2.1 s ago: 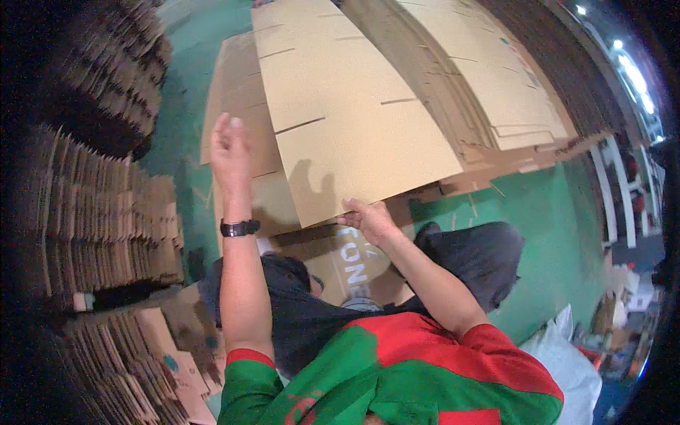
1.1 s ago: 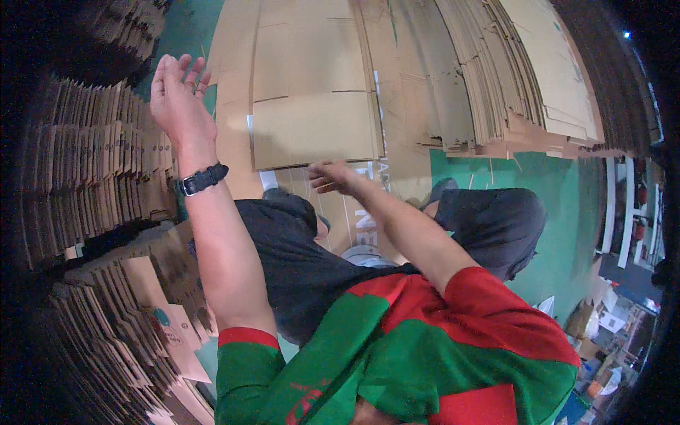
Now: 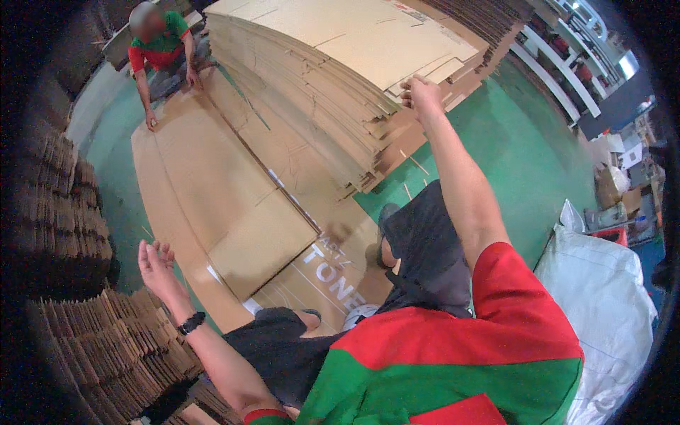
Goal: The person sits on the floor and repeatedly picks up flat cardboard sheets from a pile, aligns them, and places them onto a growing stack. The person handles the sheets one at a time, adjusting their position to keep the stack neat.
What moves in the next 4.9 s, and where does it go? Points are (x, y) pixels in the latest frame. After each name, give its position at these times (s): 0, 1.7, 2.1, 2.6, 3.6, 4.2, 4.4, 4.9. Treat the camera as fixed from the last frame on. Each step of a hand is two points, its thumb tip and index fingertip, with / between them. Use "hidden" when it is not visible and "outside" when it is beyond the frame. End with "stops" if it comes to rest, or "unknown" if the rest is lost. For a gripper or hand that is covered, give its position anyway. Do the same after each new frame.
slotted flat cardboard sheet: (340, 30) (214, 181) (219, 196) (220, 190) stops
slotted flat cardboard sheet: hidden (276, 77) (276, 77) (276, 77) (330, 18) (299, 48) (274, 69) (222, 149)
left hand: (148, 247)/(144, 242) (139, 256)/(136, 250) (135, 258)/(132, 252) (136, 257)/(132, 251) (162, 233)/(157, 226) (152, 241)/(149, 235) (149, 244)/(146, 237) (139, 253)/(136, 247)
right hand: (404, 84)/(405, 81) (254, 262)/(256, 263) (243, 281)/(246, 284) (284, 224)/(286, 228) (385, 64)/(385, 70) (329, 109)/(327, 109) (288, 150)/(287, 150) (249, 235)/(250, 238)

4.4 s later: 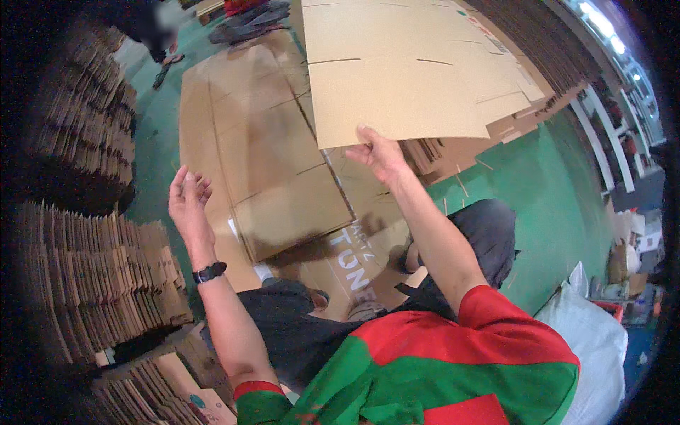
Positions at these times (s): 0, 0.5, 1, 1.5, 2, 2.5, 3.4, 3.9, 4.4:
slotted flat cardboard sheet: (388, 48) (301, 105) (251, 149) (258, 161) (280, 143) (280, 143) (280, 143) hidden hidden
slotted flat cardboard sheet: hidden (437, 49) (437, 49) (437, 49) (437, 49) (441, 28) (273, 131) (243, 165) (288, 160)
left hand: (189, 175)/(186, 168) (175, 181)/(172, 175) (166, 188)/(164, 182) (164, 189)/(160, 182) (174, 182)/(170, 176) (199, 174)/(193, 166) (170, 188)/(168, 180) (162, 193)/(159, 186) (162, 193)/(159, 186)
right hand: (362, 129)/(359, 128) (293, 199)/(291, 203) (258, 230)/(257, 231) (259, 246)/(261, 254) (472, 102)/(465, 106) (470, 79)/(468, 85) (283, 229)/(283, 229) (261, 240)/(261, 245) (373, 143)/(374, 148)

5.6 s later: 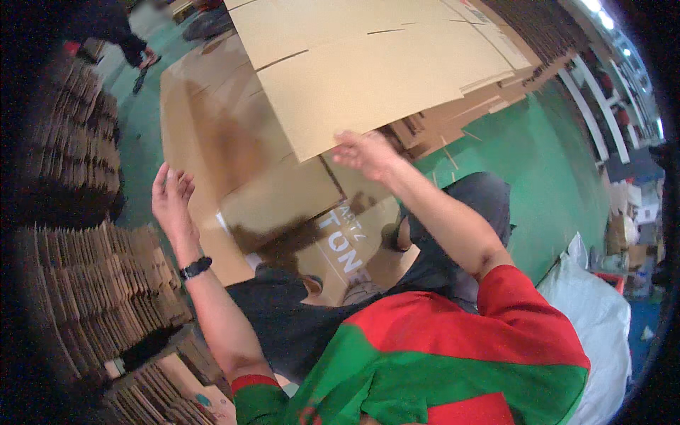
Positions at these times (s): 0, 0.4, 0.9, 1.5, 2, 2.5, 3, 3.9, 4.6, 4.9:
slotted flat cardboard sheet: (335, 48) (252, 127) (245, 143) (253, 136) (253, 136) (253, 136) (253, 136) (253, 136) (253, 136) hidden
slotted flat cardboard sheet: hidden (416, 22) (416, 22) (416, 22) (416, 22) (408, 15) (411, 5) (406, 9) (271, 84) (252, 140)
left hand: (170, 173)/(166, 166) (149, 188)/(147, 182) (143, 195)/(141, 188) (147, 190)/(144, 183) (161, 176)/(159, 170) (161, 173)/(159, 168) (166, 172)/(163, 165) (171, 169)/(168, 164) (336, 150)/(337, 154) (356, 202)/(342, 188)
right hand: (341, 137)/(338, 137) (264, 233)/(265, 236) (257, 227)/(259, 234) (402, 90)/(405, 92) (453, 74)/(456, 84) (464, 65)/(466, 76) (451, 54)/(447, 56) (474, 59)/(483, 71) (365, 139)/(375, 131) (376, 132)/(377, 125)

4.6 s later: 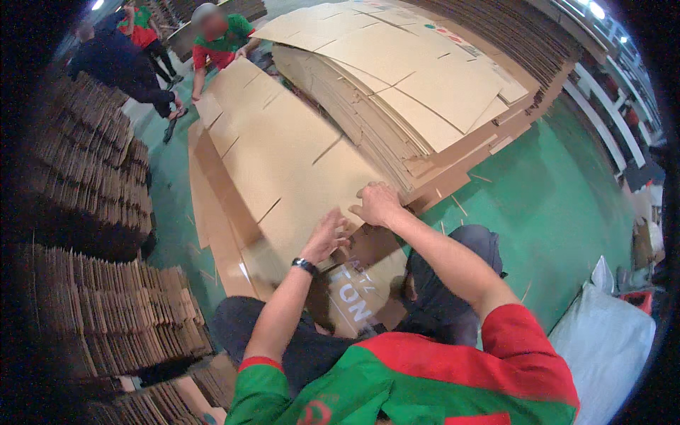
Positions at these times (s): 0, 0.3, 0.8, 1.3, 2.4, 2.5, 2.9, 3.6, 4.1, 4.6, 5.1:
slotted flat cardboard sheet: (282, 149) (269, 200) (269, 200) (269, 200) (269, 200) (269, 200) (269, 200) hidden hidden hidden hidden
slotted flat cardboard sheet: (393, 58) (393, 58) (382, 53) (373, 48) (321, 73) (313, 74) (298, 110) (277, 180) (269, 214) stops
left hand: (334, 213)/(339, 215) (355, 259)/(345, 245) (276, 249)/(267, 234) (273, 241)/(264, 219) (303, 193)/(311, 195) (309, 177)/(318, 182) (308, 170)/(311, 172) (246, 274)/(249, 278) (233, 249)/(230, 244) (307, 278)/(307, 256) (436, 323)/(437, 314)
right hand: (357, 203)/(368, 193) (366, 195)/(369, 187) (462, 113)/(475, 123) (464, 130)/(473, 136) (446, 118)/(428, 122) (449, 103)/(431, 105) (442, 101)/(422, 102) (394, 112)/(418, 88) (400, 92)/(401, 89) (492, 278)/(498, 263) (454, 341)/(452, 332)

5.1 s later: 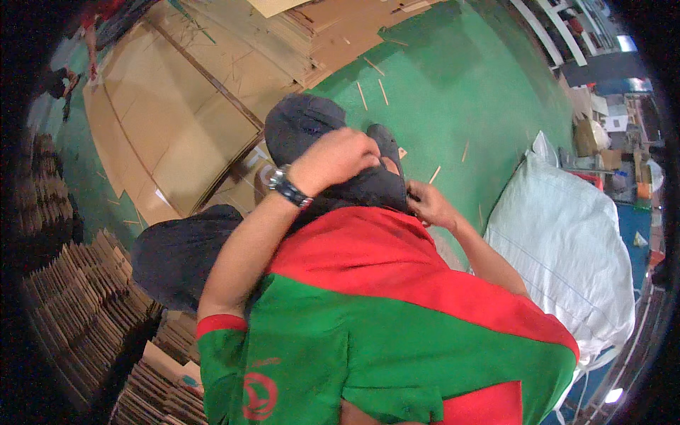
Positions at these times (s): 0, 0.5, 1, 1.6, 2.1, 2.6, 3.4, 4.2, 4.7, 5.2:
left hand: (374, 165)/(373, 156) (386, 177)/(394, 170) (387, 179)/(391, 175) (383, 187)/(392, 176) (372, 183)/(372, 165) (360, 185)/(373, 158) (252, 191)/(244, 176) (256, 179)/(253, 159) (251, 35)/(250, 37) outside
right hand: (402, 195)/(397, 185) (391, 179)/(388, 171) (396, 195)/(389, 188) (363, 179)/(356, 165) (368, 185)/(359, 168) (416, 196)/(381, 167) outside outside outside outside

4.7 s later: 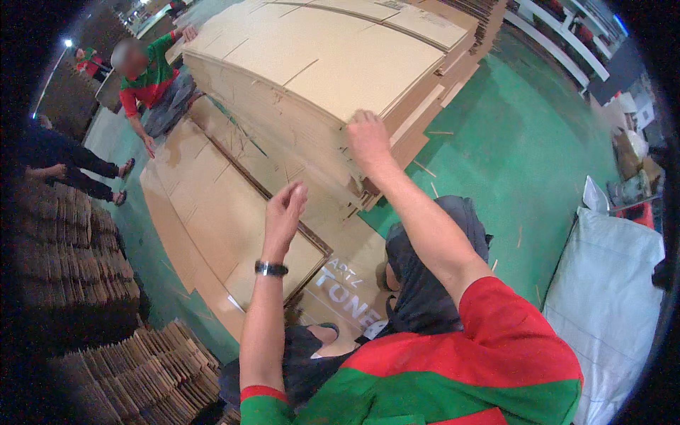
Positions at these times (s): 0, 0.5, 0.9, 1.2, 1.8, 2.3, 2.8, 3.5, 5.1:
slotted flat cardboard sheet: (313, 53) (313, 52) (318, 57) (306, 61) (225, 153) (221, 218) (228, 212) (228, 212) hidden
slotted flat cardboard sheet: hidden hidden hidden hidden (312, 56) (312, 56) (312, 56) (303, 48) (230, 215)
left hand: (301, 191)/(300, 185) (329, 116)/(313, 118) (339, 109)/(319, 111) (329, 117)/(330, 126) (226, 269)/(227, 265) (233, 310)/(232, 308) (270, 203)/(268, 196) (345, 124)/(348, 132) (262, 310)/(260, 312)
right hand: (353, 133)/(358, 127) (386, 98)/(403, 86) (363, 115)/(372, 114) (333, 141)/(335, 136) (376, 90)/(381, 92) (377, 90)/(393, 86) (390, 96)/(397, 93) (392, 94)/(389, 100) (403, 86)/(404, 90)

